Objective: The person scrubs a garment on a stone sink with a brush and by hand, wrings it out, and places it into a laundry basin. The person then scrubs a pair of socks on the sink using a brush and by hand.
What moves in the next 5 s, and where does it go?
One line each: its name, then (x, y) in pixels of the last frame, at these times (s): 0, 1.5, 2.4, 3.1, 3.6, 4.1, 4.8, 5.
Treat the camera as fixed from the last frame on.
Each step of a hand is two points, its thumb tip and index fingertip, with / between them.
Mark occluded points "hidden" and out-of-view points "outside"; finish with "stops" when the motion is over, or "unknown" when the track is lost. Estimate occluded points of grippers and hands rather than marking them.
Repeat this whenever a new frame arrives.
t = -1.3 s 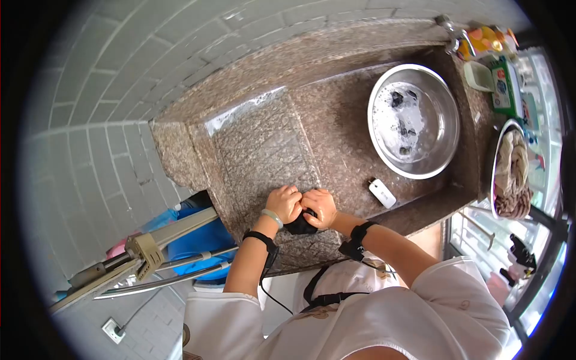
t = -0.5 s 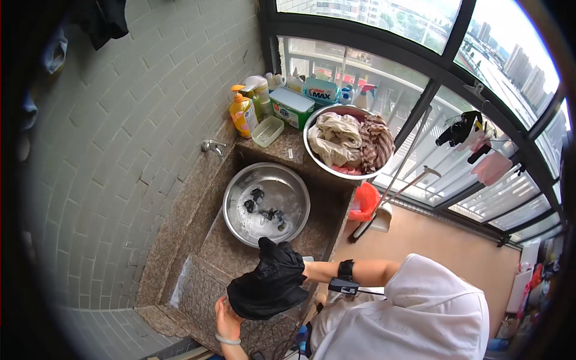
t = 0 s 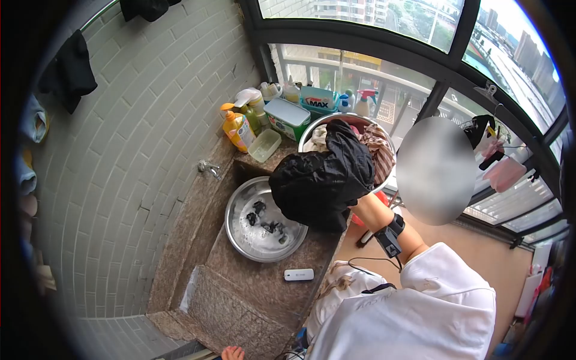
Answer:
black garment: (322, 180) (305, 157) (319, 161) (327, 162) (332, 155) (335, 176) (346, 166) (346, 151)
right hand: (342, 156)/(330, 162) (317, 222)/(314, 221) (328, 222)/(325, 219) (338, 219)/(334, 213) (348, 208)/(343, 199) (377, 155)/(373, 141) (346, 143)/(341, 130) (343, 121)/(335, 117)

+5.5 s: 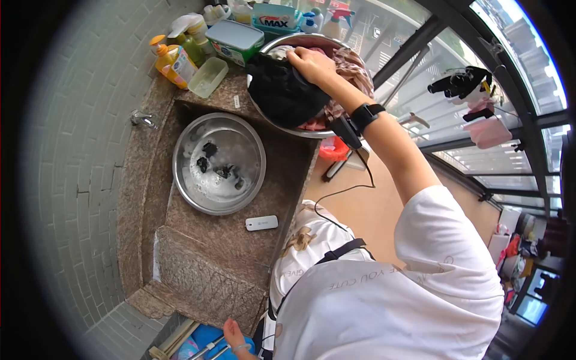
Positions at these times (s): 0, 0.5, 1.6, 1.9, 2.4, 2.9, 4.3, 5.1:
black sock: (229, 175) (229, 175) (223, 180) (209, 190) (181, 227) (178, 253) (204, 304) (225, 265)
left hand: (233, 323)/(228, 320) (214, 309)/(209, 305) (252, 326)/(246, 323) (234, 297)/(228, 293) (183, 243)/(181, 235) (190, 276)/(184, 275) (195, 323)/(189, 314) (225, 272)/(221, 272)
right hand: (289, 54)/(295, 55) (315, 148)/(313, 142) (228, 196)/(220, 180) (196, 185)/(205, 190) (180, 223)/(180, 228) (173, 236)/(174, 245) (212, 304)/(208, 300) (222, 255)/(215, 252)

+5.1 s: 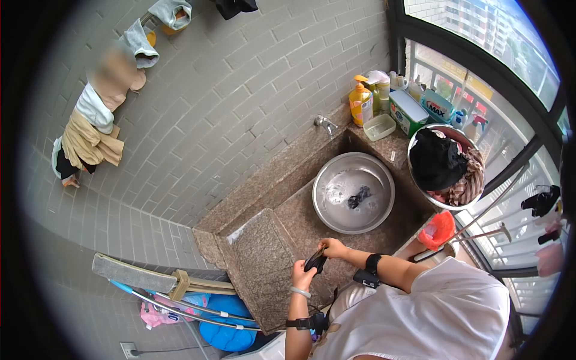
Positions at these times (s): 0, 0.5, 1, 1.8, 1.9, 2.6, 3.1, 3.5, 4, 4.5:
black garment: (437, 159) (437, 159) (437, 159) (437, 159) (437, 159) (386, 156) (454, 134) (496, 99) (458, 140) (468, 142)
black sock: (315, 262) (317, 252) (319, 255) (327, 245) (318, 249) (301, 260) (290, 271) (296, 261) (296, 268) (319, 244)
left hand: (313, 265)/(309, 265) (312, 253)/(313, 251) (319, 254)/(315, 254) (315, 240)/(329, 235) (309, 242)/(320, 238) (295, 258)/(303, 252) (283, 270)/(291, 264) (287, 260)/(293, 253) (286, 266)/(296, 259) (303, 241)/(319, 234)
right hand: (319, 254)/(316, 248) (321, 253)/(318, 243) (324, 254)/(320, 245) (333, 221)/(336, 217) (363, 208)/(372, 186) (399, 161)/(414, 141) (474, 139)/(485, 118) (502, 107)/(513, 91) (467, 159)/(469, 134) (332, 228)/(325, 225)

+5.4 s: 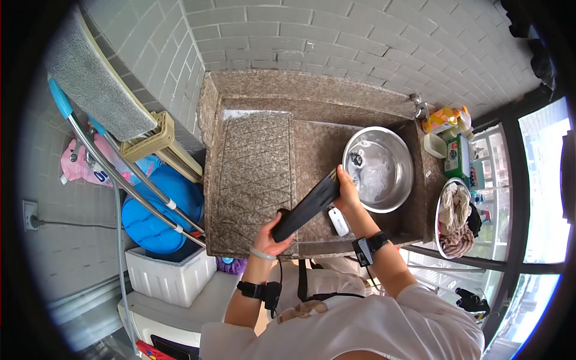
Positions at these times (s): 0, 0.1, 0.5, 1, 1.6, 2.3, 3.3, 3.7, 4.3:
black sock: (308, 206) (299, 201) (281, 191) (272, 187) stops
black sock: (356, 159) (356, 159) (356, 159) (356, 159) (355, 174) (340, 179) (341, 198) (338, 203) (353, 205)
left hand: (274, 211)/(286, 212) (255, 207)/(264, 205) (253, 211)/(255, 208) (261, 228)/(265, 222) (282, 209)/(287, 205) (315, 184)/(315, 176) (332, 193)/(330, 198) (336, 181)/(343, 192) (347, 192)/(352, 206)
right hand: (341, 165)/(334, 171) (339, 167)/(333, 173) (308, 172)/(300, 174) (364, 161)/(369, 160) (354, 178)/(354, 174) (359, 172)/(361, 167) (348, 180)/(345, 182) (345, 201)/(350, 193) (360, 195)/(360, 198)

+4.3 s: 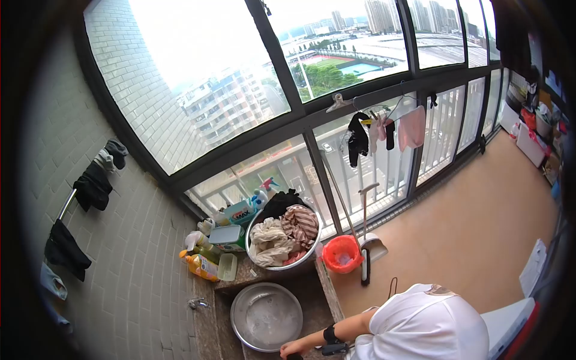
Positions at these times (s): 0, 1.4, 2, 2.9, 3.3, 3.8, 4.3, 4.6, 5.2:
black sock: (294, 356) hidden outside outside outside outside outside outside outside

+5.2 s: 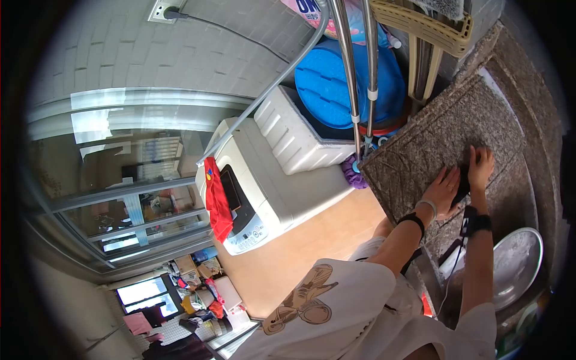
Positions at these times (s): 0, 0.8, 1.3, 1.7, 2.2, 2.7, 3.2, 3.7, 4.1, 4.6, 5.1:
black sock: (461, 183) hidden hidden (457, 199) hidden hidden hidden (464, 181) stops
black sock: (464, 186) hidden hidden (459, 198) hidden hidden hidden (466, 185) stops
right hand: (472, 153)/(475, 160) (459, 188)/(462, 192) (461, 180)/(464, 184) (455, 192)/(459, 197) (457, 187)/(460, 195) (464, 176)/(467, 187) (469, 166)/(470, 175) (475, 155)/(477, 165) (458, 182)/(462, 189) (463, 173)/(467, 180) (474, 155)/(477, 163)

